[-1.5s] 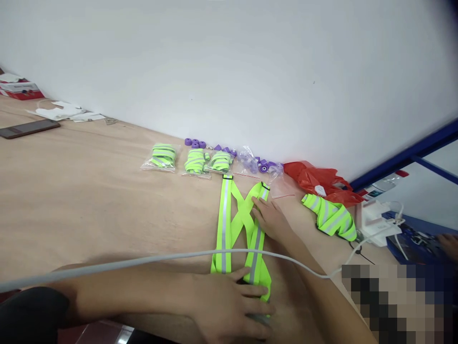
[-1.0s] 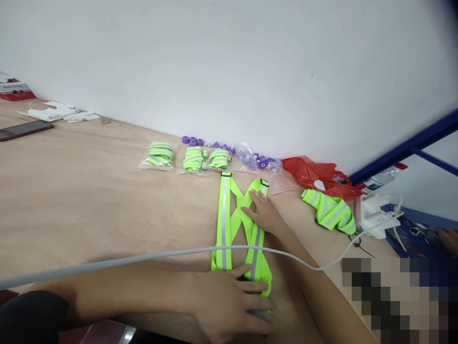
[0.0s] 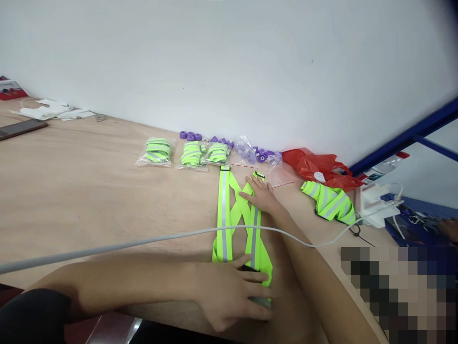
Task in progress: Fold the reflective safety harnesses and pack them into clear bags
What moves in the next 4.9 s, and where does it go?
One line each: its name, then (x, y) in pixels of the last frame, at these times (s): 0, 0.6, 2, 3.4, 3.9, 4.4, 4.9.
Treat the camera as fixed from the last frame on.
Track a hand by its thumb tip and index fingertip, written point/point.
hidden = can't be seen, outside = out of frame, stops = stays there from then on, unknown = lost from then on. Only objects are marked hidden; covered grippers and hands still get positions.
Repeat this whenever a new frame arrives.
neon yellow reflective safety harness: (240, 233) (245, 241) (245, 239) (245, 242) (245, 248) stops
left hand: (236, 326)/(271, 318) (236, 339)/(271, 334) (240, 342)/(276, 336) (247, 321)/(252, 310) (209, 306)/(247, 305) (210, 309)/(245, 306) (222, 310)/(232, 301)
right hand: (240, 191)/(246, 177) (246, 191)/(241, 185) (223, 188)/(223, 176) (261, 322)/(252, 300) (258, 327)/(249, 299) (261, 321)/(249, 305) (263, 322)/(252, 310)

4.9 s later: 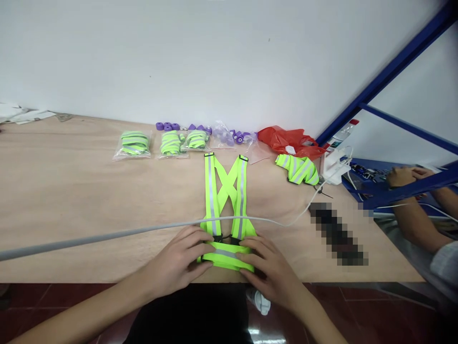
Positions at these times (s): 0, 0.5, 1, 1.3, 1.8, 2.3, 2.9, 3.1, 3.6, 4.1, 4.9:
neon yellow reflective safety harness: (227, 213) (227, 212) (226, 213) (226, 214) (226, 215) (225, 215) (223, 225) (222, 227) (222, 221) (222, 210) (223, 209)
left hand: (211, 261)/(218, 254) (205, 261)/(215, 251) (205, 260)/(215, 246) (203, 260)/(213, 248) (203, 260)/(209, 253) (202, 261)/(208, 255) (199, 280)/(214, 266) (202, 280)/(212, 267) (207, 268)/(212, 260) (211, 241)/(208, 243) (210, 223)/(214, 220)
right hand: (245, 265)/(235, 258) (249, 263)/(238, 249) (245, 264)/(237, 249) (245, 263)/(238, 245) (248, 267)/(241, 256) (237, 277)/(230, 251) (240, 282)/(230, 268) (241, 282)/(229, 269) (243, 263)/(232, 253) (240, 243)/(235, 239) (241, 234)/(229, 220)

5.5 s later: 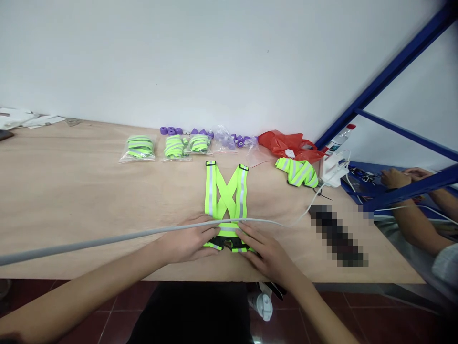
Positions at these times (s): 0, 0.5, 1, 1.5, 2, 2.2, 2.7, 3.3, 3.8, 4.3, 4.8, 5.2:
left hand: (219, 255)/(220, 234) (217, 247)/(220, 232) (216, 246)/(222, 237) (221, 213)/(211, 227) (219, 206)/(209, 207) (216, 212)/(210, 214) (214, 236)/(216, 206) (212, 233)/(217, 206) (212, 235)/(223, 209) (208, 232)/(217, 216) (215, 232)/(218, 214) (218, 214)/(214, 219)
right hand: (245, 248)/(234, 230) (243, 248)/(234, 234) (246, 247)/(235, 238) (243, 217)/(236, 214) (239, 210)/(247, 210) (240, 211)/(247, 215) (246, 228)/(244, 213) (243, 236)/(238, 211) (242, 237)/(235, 216) (244, 237)/(237, 220) (240, 234)/(234, 216) (245, 216)/(240, 219)

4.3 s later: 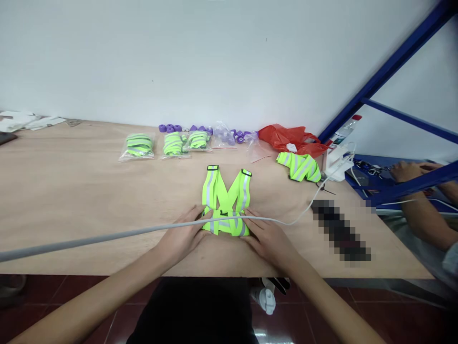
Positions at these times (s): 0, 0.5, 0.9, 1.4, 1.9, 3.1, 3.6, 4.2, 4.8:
neon yellow reflective safety harness: (226, 205) (228, 204) (228, 204) (228, 204) (227, 204) (227, 194) stops
left hand: (207, 228)/(216, 213) (214, 229)/(218, 211) (217, 210)/(214, 216) (216, 198)/(211, 202) (216, 200)/(216, 200) (220, 186)/(214, 194) (218, 178)/(214, 181) (219, 182)/(214, 185) (212, 199)/(216, 190)
right hand: (244, 234)/(237, 216) (240, 230)/(234, 213) (244, 212)/(240, 216) (239, 202)/(240, 204) (239, 208)/(237, 206) (237, 190)/(242, 201) (237, 184)/(242, 187) (232, 202)/(234, 189) (239, 201)/(233, 189)

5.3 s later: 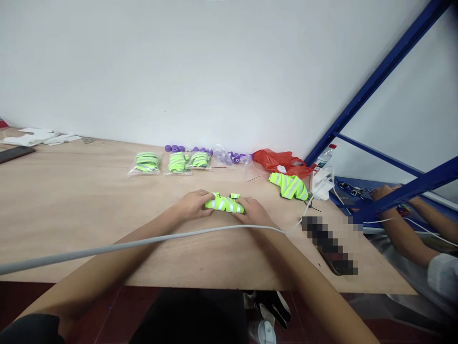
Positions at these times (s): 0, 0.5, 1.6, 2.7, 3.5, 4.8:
left hand: (211, 209)/(214, 202) (219, 199)/(216, 195) (217, 202)/(219, 192) (218, 198)/(217, 195) (219, 202)/(216, 200) (226, 205)/(225, 195)
right hand: (234, 213)/(233, 203) (235, 202)/(237, 203) (235, 202)/(231, 199) (237, 205)/(232, 200) (238, 209)/(231, 204) (220, 219)/(223, 192)

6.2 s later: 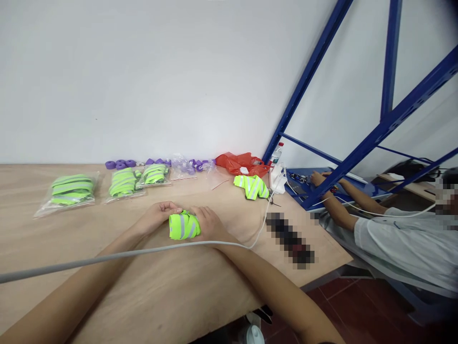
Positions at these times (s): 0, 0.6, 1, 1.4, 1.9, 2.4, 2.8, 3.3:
neon yellow reflective safety harness: (184, 226) (187, 220) (190, 219) (191, 221) (191, 219) (191, 218) stops
left hand: (185, 210)/(180, 213) (192, 218)/(191, 211) (191, 216)/(187, 208) (191, 216)/(187, 206) (192, 215)/(188, 206) (195, 216)/(194, 204) stops
right hand: (183, 238)/(187, 210) (187, 229)/(189, 209) (187, 231)/(192, 204) (204, 212)/(199, 208) (204, 211)/(199, 211) (191, 229)/(191, 201) (192, 226)/(194, 201) (194, 225)/(193, 204)

